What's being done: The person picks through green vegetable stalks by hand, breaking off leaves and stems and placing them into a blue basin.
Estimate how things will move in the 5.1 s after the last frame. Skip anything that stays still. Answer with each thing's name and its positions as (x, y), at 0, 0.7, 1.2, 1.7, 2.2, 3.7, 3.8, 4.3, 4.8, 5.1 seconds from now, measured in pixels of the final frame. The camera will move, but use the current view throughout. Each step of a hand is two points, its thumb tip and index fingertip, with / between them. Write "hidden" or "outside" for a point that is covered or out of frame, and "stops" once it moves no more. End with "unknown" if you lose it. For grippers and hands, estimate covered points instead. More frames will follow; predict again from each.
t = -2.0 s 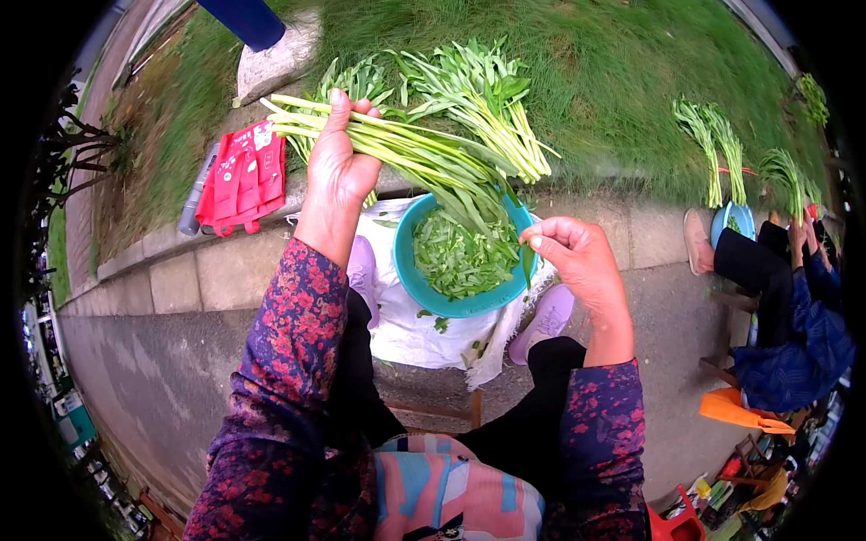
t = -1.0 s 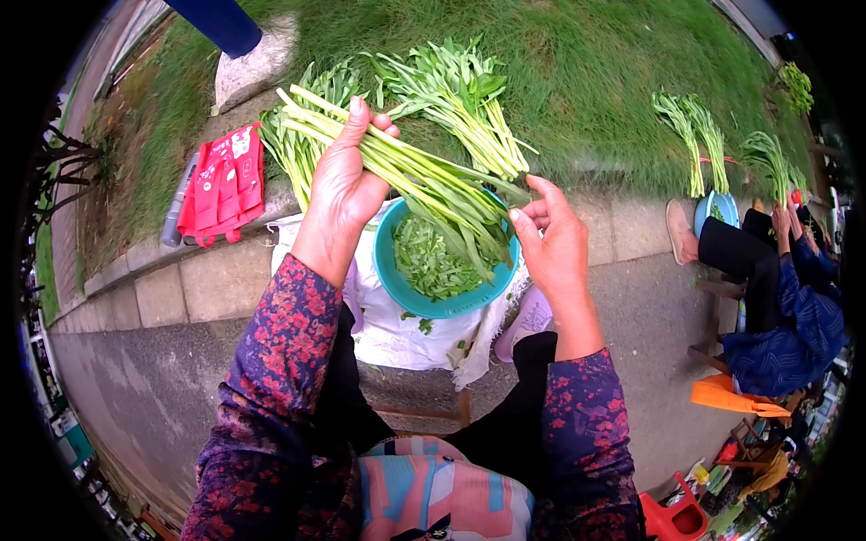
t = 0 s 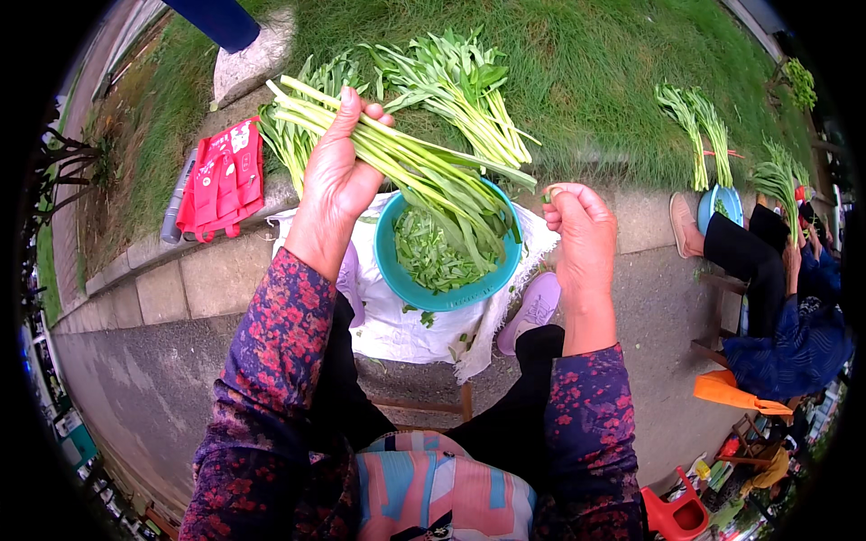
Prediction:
bunch of leafy green stalks: (398, 158) (392, 154) (395, 153) (402, 169) (389, 173) (411, 167) (416, 185) (409, 186) (397, 179) (405, 175)
left hand: (344, 91)/(358, 104) (348, 94)/(363, 107) (416, 119)/(416, 126) (454, 172)/(453, 157) (440, 179)/(445, 170) (447, 158)/(445, 157) (450, 155)/(453, 156) (421, 130)/(431, 130) (392, 113)/(401, 113) (409, 117)/(417, 117)
right hand: (554, 190)/(548, 190) (513, 206)/(516, 195) (552, 194)/(549, 192) (504, 220)/(497, 215) (525, 207)/(518, 202) (559, 189)/(555, 197) (548, 194)/(546, 203) (521, 237)/(509, 213) (493, 231)/(490, 223) (487, 234)/(489, 232)

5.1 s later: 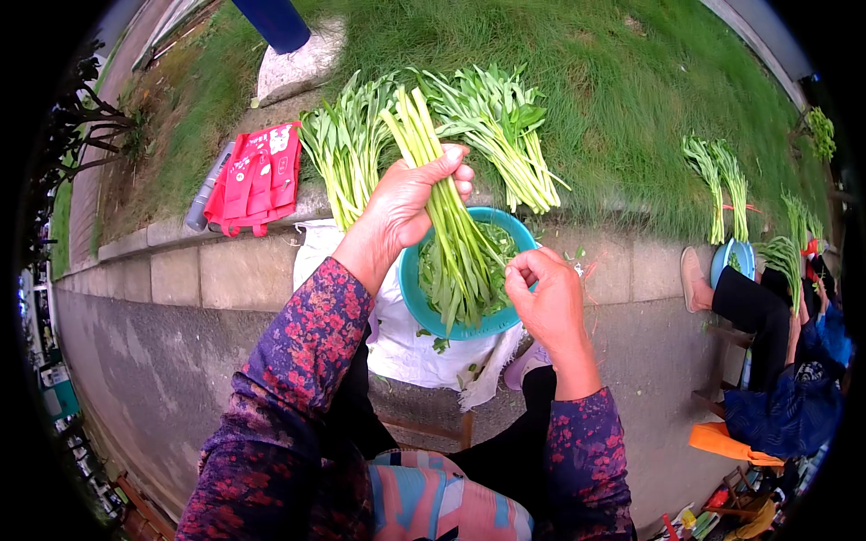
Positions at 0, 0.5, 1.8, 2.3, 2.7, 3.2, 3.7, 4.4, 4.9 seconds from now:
bunch of leafy green stalks: (444, 206) (463, 231) (503, 301) (503, 309) (520, 289) (497, 296) (506, 245) (523, 267) (540, 280)
left hand: (456, 151)/(461, 151) (509, 209)/(513, 205) (528, 268)/(542, 277) (532, 279)/(538, 293) (529, 276)/(539, 274) (472, 184)/(499, 196) (390, 125)/(422, 123) (492, 200)/(506, 197) (445, 177)/(457, 178)
right hand: (513, 271)/(516, 269) (564, 245)/(565, 239) (562, 234)/(536, 242) (552, 232)/(536, 227) (573, 230)/(556, 224) (618, 229)/(600, 224) (674, 254)/(662, 241) (665, 233)/(647, 215) (698, 255)/(684, 238)

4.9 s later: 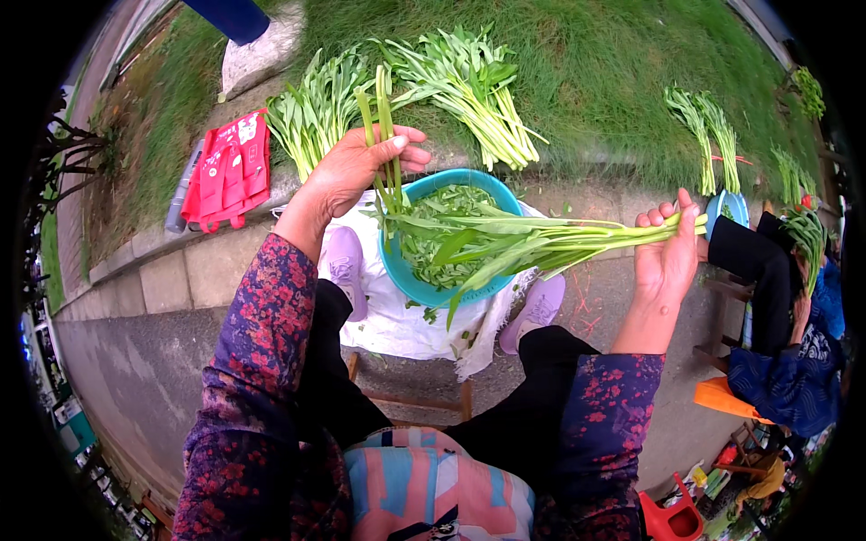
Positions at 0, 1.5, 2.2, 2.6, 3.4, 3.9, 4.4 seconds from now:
bunch of leafy green stalks: (521, 238) (501, 251) (499, 254) (463, 252) (396, 226) (405, 221) (412, 192)
left hand: (408, 139)/(423, 140) (526, 257)/(531, 228) (530, 257)/(533, 256) (513, 269)/(507, 258) (439, 254)/(435, 236) (449, 243)/(452, 231) (445, 169)/(456, 149)
right hand: (689, 204)/(674, 187) (504, 201)/(489, 198) (529, 179)/(501, 201) (561, 172)/(537, 172) (513, 219)/(511, 209) (524, 205)/(525, 200) (548, 196)/(546, 189)

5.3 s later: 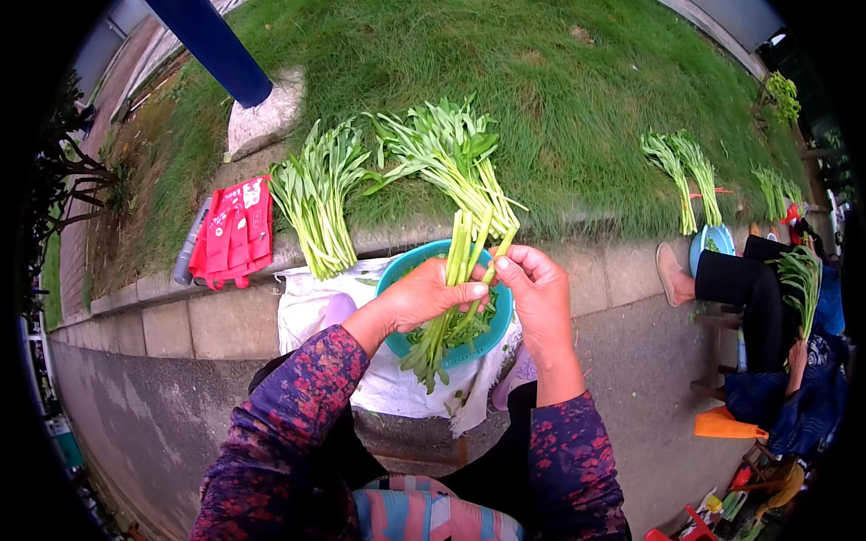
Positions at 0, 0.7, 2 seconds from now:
bunch of leafy green stalks: (453, 295) (455, 302) (401, 232)
left hand: (487, 291)/(491, 287) (488, 290)/(495, 293) (385, 186)/(399, 195)
right hand: (498, 259)/(495, 252) (489, 263)/(483, 273) (448, 285)/(457, 278)

